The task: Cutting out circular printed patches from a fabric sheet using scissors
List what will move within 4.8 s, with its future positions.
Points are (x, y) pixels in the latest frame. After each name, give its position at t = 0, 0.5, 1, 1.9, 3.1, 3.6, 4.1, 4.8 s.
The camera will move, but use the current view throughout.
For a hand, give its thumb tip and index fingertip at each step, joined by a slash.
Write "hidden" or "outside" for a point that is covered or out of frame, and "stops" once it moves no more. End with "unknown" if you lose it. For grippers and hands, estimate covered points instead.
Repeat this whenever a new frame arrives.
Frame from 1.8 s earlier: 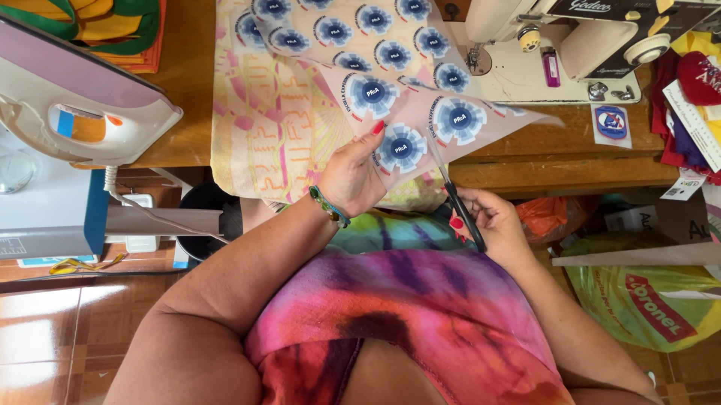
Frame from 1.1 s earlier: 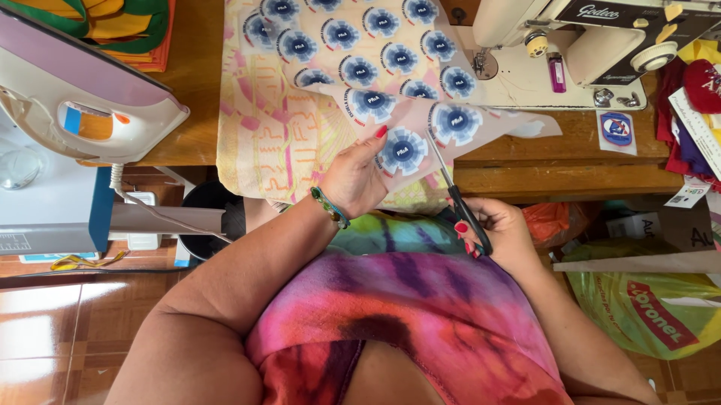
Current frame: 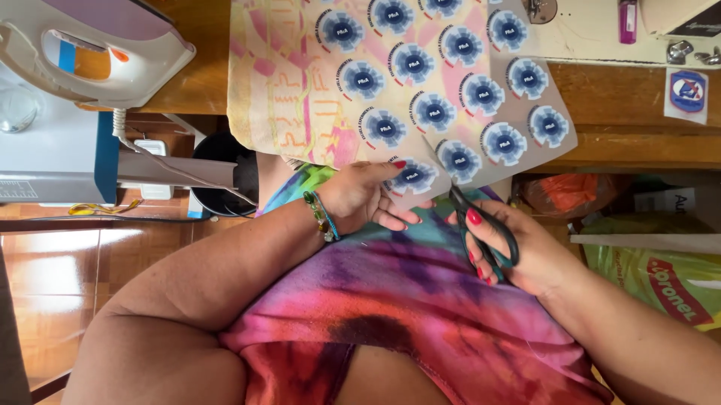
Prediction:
black-handled scissors: (464, 205) (451, 193) (447, 181) (436, 164) (416, 131) (403, 109) (390, 93) (379, 72)
translucent sheet of blue circular patches: (439, 90) (441, 93) (437, 90) (433, 86) (426, 72) (414, 57) (410, 52) (417, 54)
left hand: (408, 166)/(422, 192) (400, 172)/(406, 202) (402, 180)/(406, 209) (407, 189)/(409, 224) (406, 200)/(408, 234) (405, 201)/(407, 237) (405, 201)/(407, 236) (410, 209)/(410, 243)
right hand: (467, 212)/(459, 229) (453, 198)/(448, 217) (452, 187)/(442, 203) (431, 171)/(427, 179) (410, 139)/(412, 150) (394, 113)/(399, 128) (375, 97)/(382, 114) (361, 73)/(373, 97)

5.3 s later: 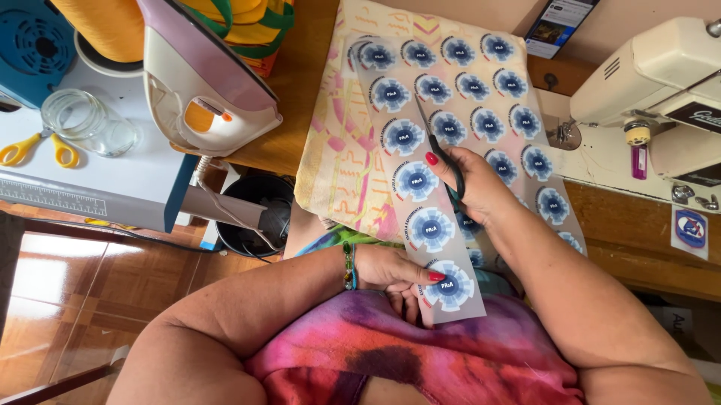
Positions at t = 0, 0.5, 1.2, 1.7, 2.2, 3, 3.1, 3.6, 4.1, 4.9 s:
black-handled scissors: (436, 149) (439, 140) (464, 175) (477, 177) (483, 174) (486, 171) (486, 172) (474, 173) (475, 176) (501, 166)
translucent sheet of blue circular patches: (467, 152) (477, 148) (487, 146) (512, 148) (516, 149) (525, 152) (526, 150) (528, 155) (518, 149) (537, 141)
left hand: (441, 283)/(437, 314) (438, 285)/(431, 306) (415, 41)/(424, 42) (446, 41)/(470, 45) (452, 56)/(476, 61) (452, 67)/(484, 69) (444, 71)/(475, 73) (443, 69)/(475, 77) (433, 41)/(458, 56) (445, 72)/(478, 85)
right hand: (427, 149)/(435, 163) (425, 147)/(431, 158) (455, 192)/(458, 179) (471, 202)/(470, 181) (472, 200)/(474, 179) (474, 197)/(478, 173) (469, 204)/(476, 179) (464, 202)/(468, 176) (462, 206)/(467, 179) (485, 198)/(487, 172)

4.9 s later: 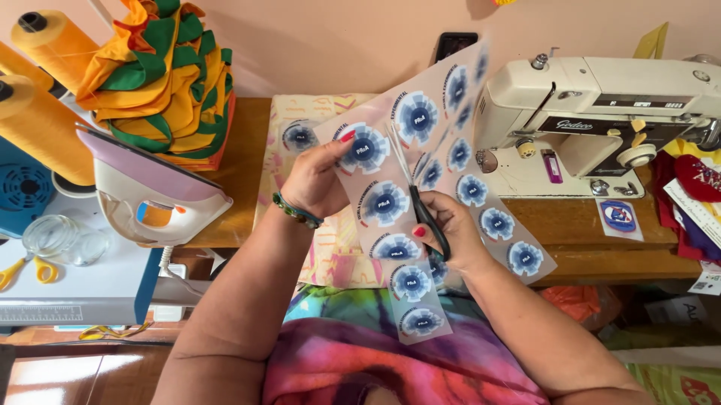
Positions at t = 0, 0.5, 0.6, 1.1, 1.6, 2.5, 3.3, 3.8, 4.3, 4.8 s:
black-handled scissors: (418, 201) (419, 195) (419, 195) (420, 186) (419, 179) (406, 176) (412, 195) (441, 230) (496, 305) (444, 296)
translucent sheet of blue circular patches: (442, 174) (443, 172) (444, 171) (451, 172) (455, 184) (457, 202) (426, 196) stops
strip of blue circular patches: hidden hidden hidden hidden hidden hidden (382, 250) (370, 256) (376, 267) (383, 281)
left hand: (349, 139)/(379, 143) (357, 145)/(382, 147) (357, 145)/(381, 147) (364, 154)/(381, 150) (368, 156)/(381, 153) (373, 137)/(381, 124) (359, 194)/(343, 147) (367, 255)/(366, 214) (372, 278)/(379, 215) (374, 270)/(395, 237)
right hand: (410, 231)/(410, 208) (411, 220)/(414, 199) (411, 221)/(414, 199) (412, 215)/(419, 194) (413, 207)/(420, 189) (401, 202)/(405, 182) (394, 229)/(409, 192) (421, 260)/(435, 217) (500, 345)/(487, 294) (460, 326)/(442, 286)

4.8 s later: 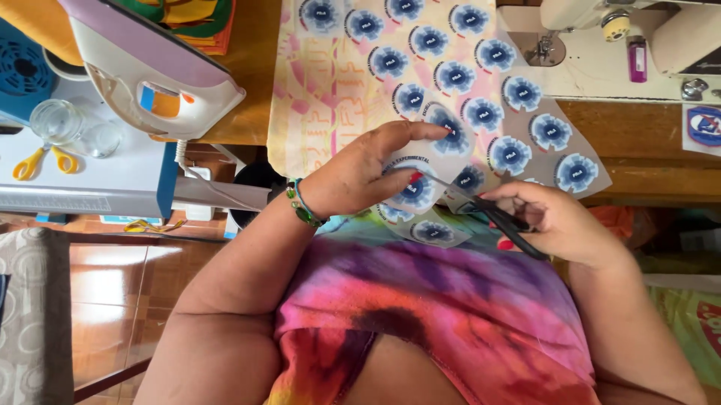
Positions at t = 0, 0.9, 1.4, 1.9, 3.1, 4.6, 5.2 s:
black-handled scissors: (484, 208) (480, 208) (475, 209) (473, 210) (496, 180) (479, 195) (483, 196)
strip of blue circular patches: (417, 189) (411, 196) (415, 207) (413, 211) (421, 218) (416, 177) (416, 178)
single blue circular patch: hidden hidden (447, 152) (454, 155) (332, 4) (313, 13) (313, 13)
left hand: (412, 173)/(442, 134) (414, 183)/(447, 141) (422, 196)/(455, 144) (415, 181)/(448, 142) (322, 18)/outside (427, 169)/(456, 110) (425, 168)/(456, 108)
right hand: (499, 241)/(483, 198) (490, 245)/(484, 201) (487, 243)/(479, 203) (490, 241)/(484, 207) (481, 213)/(500, 177) (485, 236)/(486, 190) (492, 230)/(491, 196)

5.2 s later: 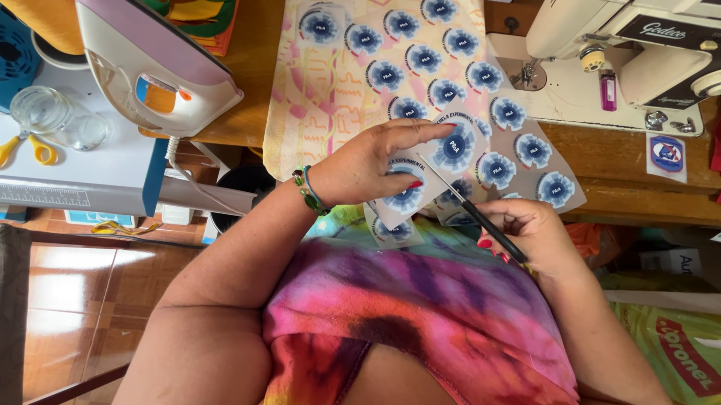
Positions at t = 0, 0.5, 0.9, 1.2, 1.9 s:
black-handled scissors: (470, 209) (468, 208) (466, 211) (497, 224) (501, 191)
strip of blue circular patches: (408, 189) (412, 194) (413, 200) (400, 200) (424, 225)
single blue circular patch: hidden (461, 152) (463, 156) (449, 133) (343, 18)
left hand: (420, 179)/(453, 124) (427, 188)/(460, 134) (431, 195)/(463, 137) (420, 179)/(442, 112) (344, 33)/(347, 9)
right hand: (478, 242)/(477, 209) (476, 242)/(477, 209) (475, 243)/(475, 213) (495, 252)/(494, 201) (475, 215)/(494, 190)

